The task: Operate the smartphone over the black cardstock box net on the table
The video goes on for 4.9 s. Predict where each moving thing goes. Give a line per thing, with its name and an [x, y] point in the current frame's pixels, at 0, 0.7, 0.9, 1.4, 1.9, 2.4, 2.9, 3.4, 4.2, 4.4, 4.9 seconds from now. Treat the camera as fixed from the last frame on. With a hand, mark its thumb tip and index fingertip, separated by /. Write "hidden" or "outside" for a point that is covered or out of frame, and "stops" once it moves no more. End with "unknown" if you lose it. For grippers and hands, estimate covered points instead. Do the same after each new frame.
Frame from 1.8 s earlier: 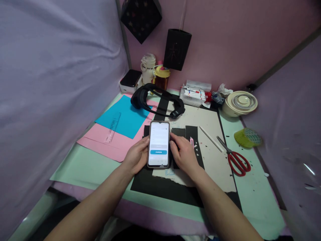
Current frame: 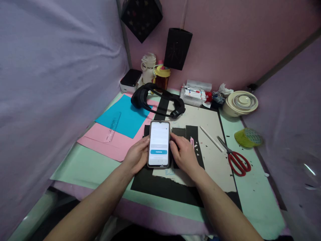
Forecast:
smartphone with lit screen: [159, 145] [159, 144] [159, 144] [159, 144] [159, 144] [159, 144] [159, 144] [165, 134] [183, 120] stops
left hand: [152, 138]/[157, 133] [152, 138]/[157, 134] [152, 139]/[157, 134] [152, 139]/[157, 134] [153, 138]/[157, 134] [152, 139]/[157, 133] [152, 139]/[157, 133] [158, 127]/[164, 122] [178, 117]/[182, 112] stops
right hand: [171, 142]/[168, 134] [172, 142]/[168, 134] [172, 142]/[167, 134] [171, 142]/[168, 134] [171, 142]/[168, 134] [171, 142]/[167, 134] [171, 142]/[167, 134] [178, 135]/[176, 123] [191, 123]/[191, 114] stops

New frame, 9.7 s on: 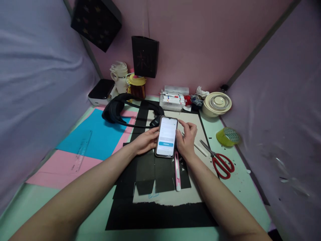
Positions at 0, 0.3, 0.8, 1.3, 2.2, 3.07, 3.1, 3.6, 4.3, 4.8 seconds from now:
right hand: [178, 130]/[179, 121] [181, 129]/[180, 123] [176, 134]/[170, 134] [179, 132]/[173, 130] [176, 134]/[171, 132] [178, 133]/[173, 127] [178, 133]/[173, 127] [178, 134]/[172, 130] [178, 135]/[172, 137] [177, 134]/[171, 136]

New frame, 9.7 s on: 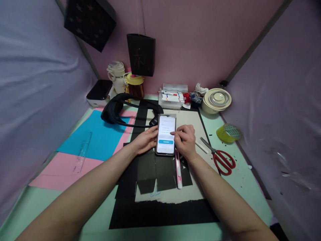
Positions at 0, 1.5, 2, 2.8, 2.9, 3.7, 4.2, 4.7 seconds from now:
right hand: [177, 133]/[171, 135] [178, 131]/[172, 133] [176, 133]/[170, 135] [177, 132]/[171, 133] [176, 133]/[170, 134] [172, 135]/[167, 132] [177, 133]/[171, 133] [177, 131]/[172, 128]

